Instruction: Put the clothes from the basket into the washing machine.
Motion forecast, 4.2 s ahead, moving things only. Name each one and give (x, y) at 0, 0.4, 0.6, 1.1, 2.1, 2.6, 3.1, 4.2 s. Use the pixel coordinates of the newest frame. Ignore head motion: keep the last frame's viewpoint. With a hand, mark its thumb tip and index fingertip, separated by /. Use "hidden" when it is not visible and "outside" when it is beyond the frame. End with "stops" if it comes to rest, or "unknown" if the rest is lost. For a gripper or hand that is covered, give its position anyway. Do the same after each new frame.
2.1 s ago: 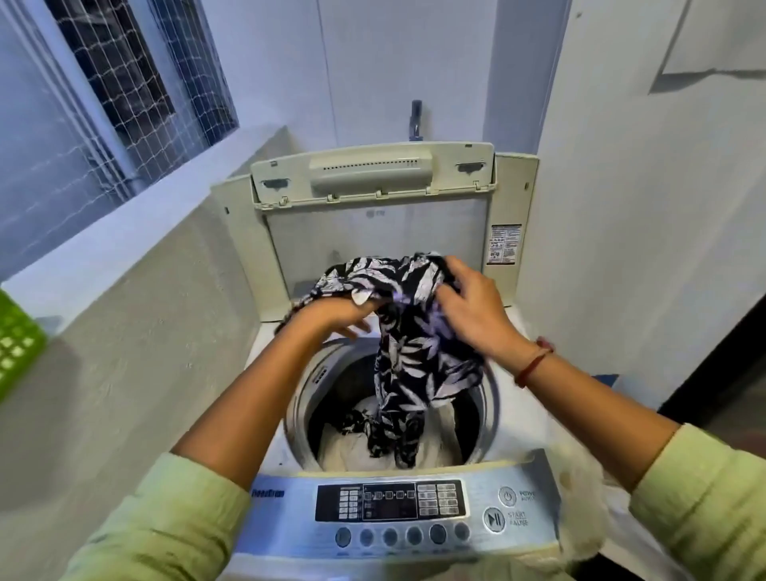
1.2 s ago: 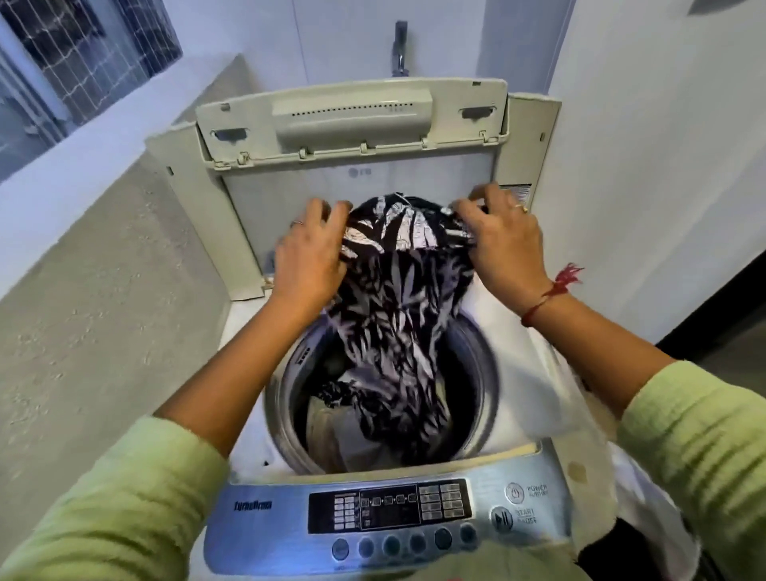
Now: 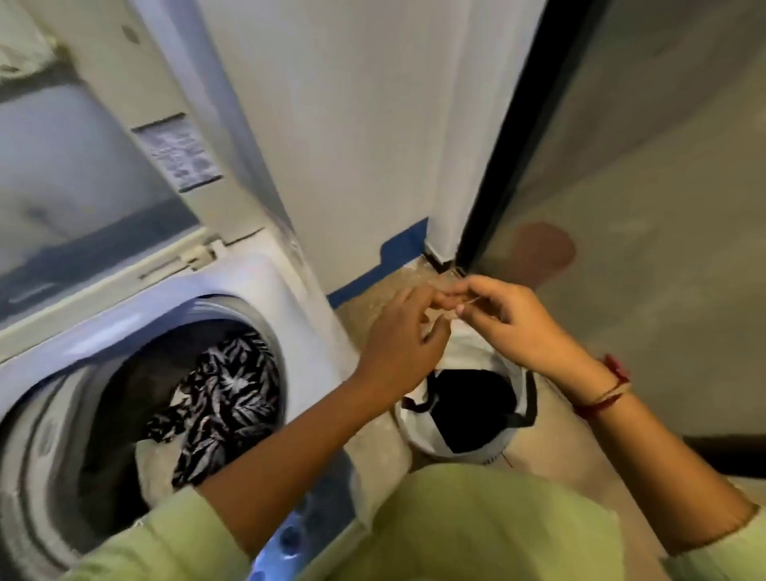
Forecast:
black garment: (470, 407) (470, 407) (470, 407) (470, 407) (470, 407) (490, 396) (493, 393) (639, 407)
grey fabric laundry basket: (467, 401) (481, 374) (472, 384) (500, 391) (507, 414) stops
left hand: (450, 312)/(450, 302) (473, 367)/(446, 349) (456, 384)/(437, 365) (451, 383)/(447, 347) (498, 389)/(495, 367) (488, 403)/(485, 386) (491, 401)/(478, 393) (637, 315)/(687, 339)
right hand: (457, 306)/(438, 296) (530, 381)/(531, 360) (518, 394)/(529, 377) (564, 407)/(564, 393) (531, 387)/(533, 372) (505, 404)/(509, 380) (522, 404)/(519, 399) (741, 422)/outside

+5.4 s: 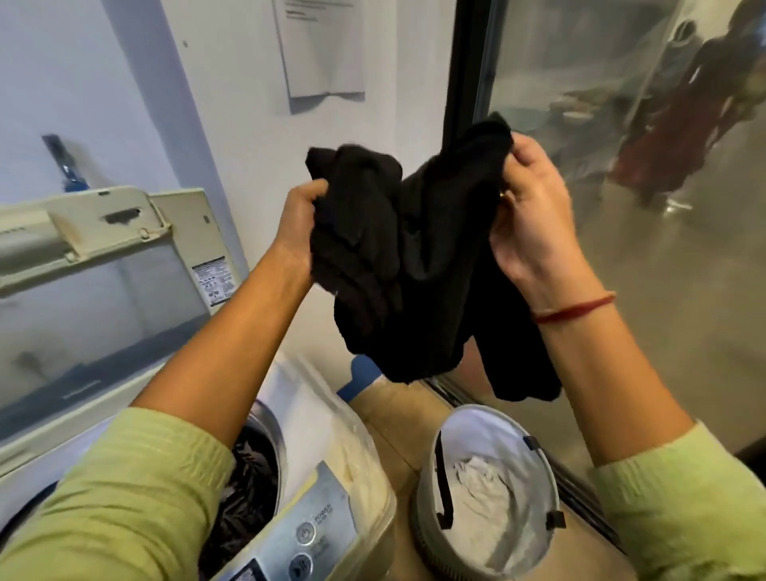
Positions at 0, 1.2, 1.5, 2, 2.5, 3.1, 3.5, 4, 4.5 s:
black garment: (425, 258) outside outside (140, 439) outside (111, 522) (135, 524) (149, 515) (149, 515)
left hand: (342, 189)/(351, 199) outside (7, 350)/(22, 307) (66, 456)/(72, 456) outside (9, 493)/(22, 481) (69, 571)/(87, 546) (171, 563)/(169, 568) (311, 388)/(310, 385)
right hand: (481, 152)/(486, 138) (199, 343)/(187, 301) (7, 353)/outside (104, 263)/(79, 244) (194, 262)/(179, 219) (194, 428)/(179, 430) (205, 474)/(181, 462) (210, 485)/(209, 480) (343, 382)/(334, 377)

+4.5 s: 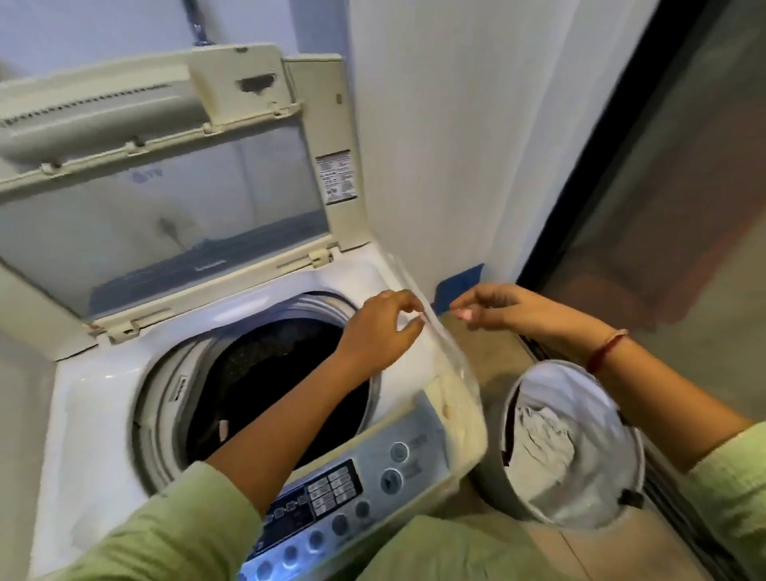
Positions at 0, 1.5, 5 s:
white garment: (541, 446) (538, 442) (107, 346)
left hand: (427, 317)/(422, 312) (545, 457)/(536, 447) (56, 170)/(59, 186)
right hand: (462, 319)/(450, 310) (544, 452)/(554, 445) (200, 310)/(206, 212)

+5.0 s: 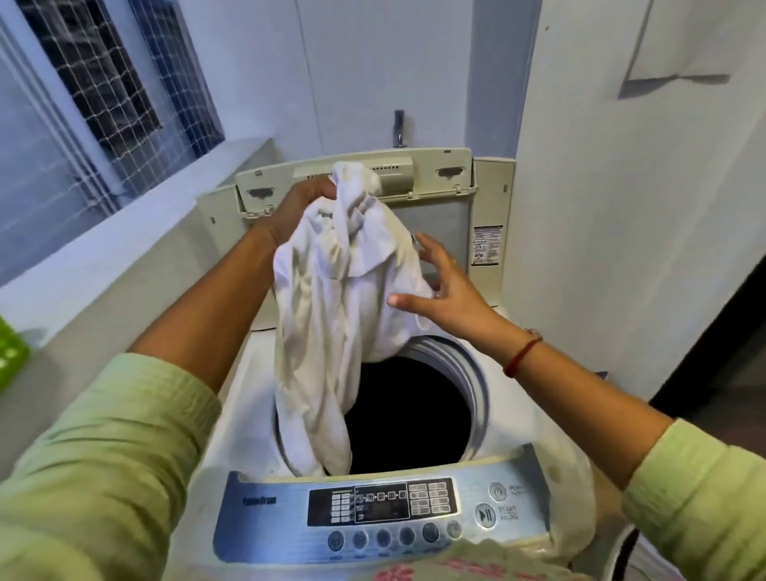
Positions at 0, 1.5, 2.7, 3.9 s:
white garment: (335, 305) (375, 330) (386, 325) (409, 425)
left hand: (352, 201)/(350, 209) (274, 257)/(282, 261) (320, 334)/(325, 317) (415, 377)/(418, 384)
right hand: (390, 301)/(409, 242) (488, 236)/(483, 239) (438, 302)/(440, 297) (479, 364)/(466, 357)

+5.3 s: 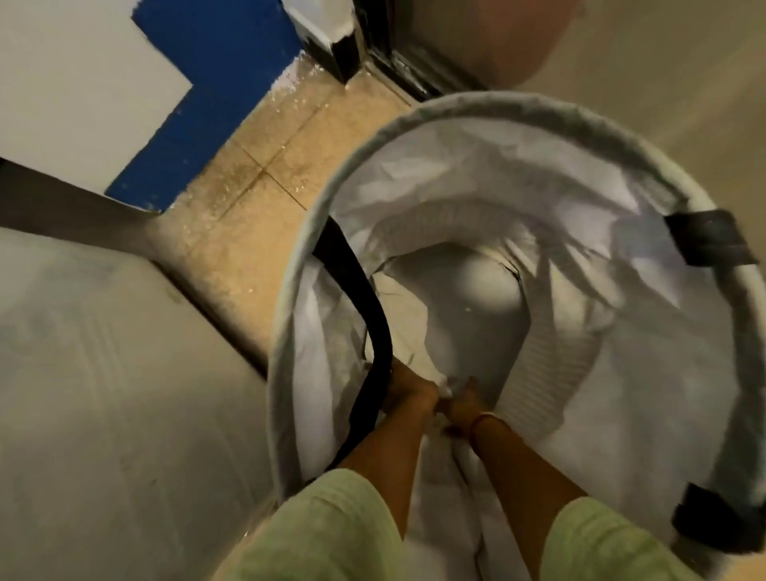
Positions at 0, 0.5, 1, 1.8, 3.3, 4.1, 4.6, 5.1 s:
white garment: (405, 335) (428, 345) hidden hidden hidden hidden hidden hidden
left hand: (429, 389)/(396, 365) (428, 367)/(412, 370) unknown
right hand: (430, 406)/(461, 383) (448, 390)/(452, 389) unknown

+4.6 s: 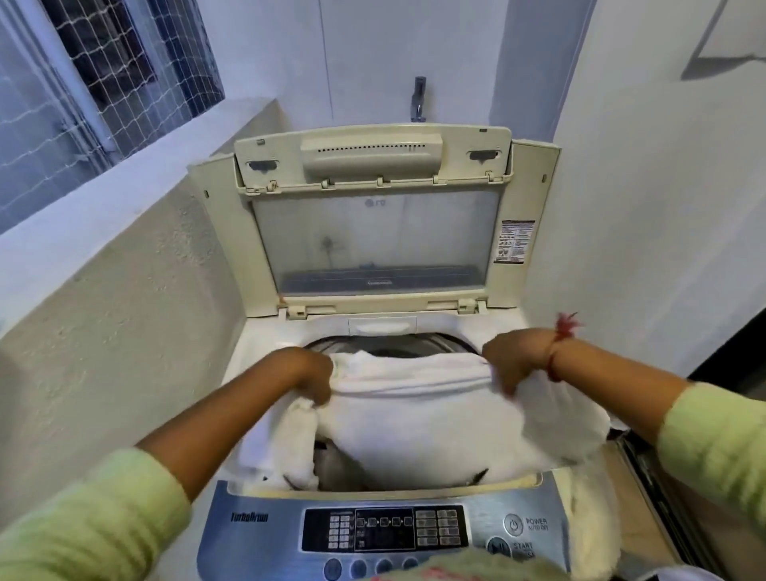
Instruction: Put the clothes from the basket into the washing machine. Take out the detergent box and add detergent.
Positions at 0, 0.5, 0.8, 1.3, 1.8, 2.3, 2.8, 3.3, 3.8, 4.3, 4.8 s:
white garment: (419, 413) (405, 327) (396, 427) (391, 424) (395, 434) stops
white detergent drawer: (383, 326) (383, 326) (383, 326) (383, 326) (383, 326) (383, 326) (383, 326) (383, 326) (373, 309) stops
left hand: (324, 400)/(316, 386) (359, 326)/(359, 302) (350, 475)/(346, 471) (384, 467)/(385, 433) (401, 361)/(402, 349) (394, 306)/(392, 277) (358, 327)/(335, 305) (351, 320)/(367, 336) (366, 321)/(381, 326) (383, 317)/(388, 333) (379, 317)/(385, 336)
right hand: (497, 387)/(491, 367) (457, 345)/(456, 314) (450, 464)/(447, 467) (420, 465)/(407, 449) (425, 324)/(419, 322) (442, 295)/(436, 288) (398, 338)/(397, 320) (389, 324)/(386, 331) stops

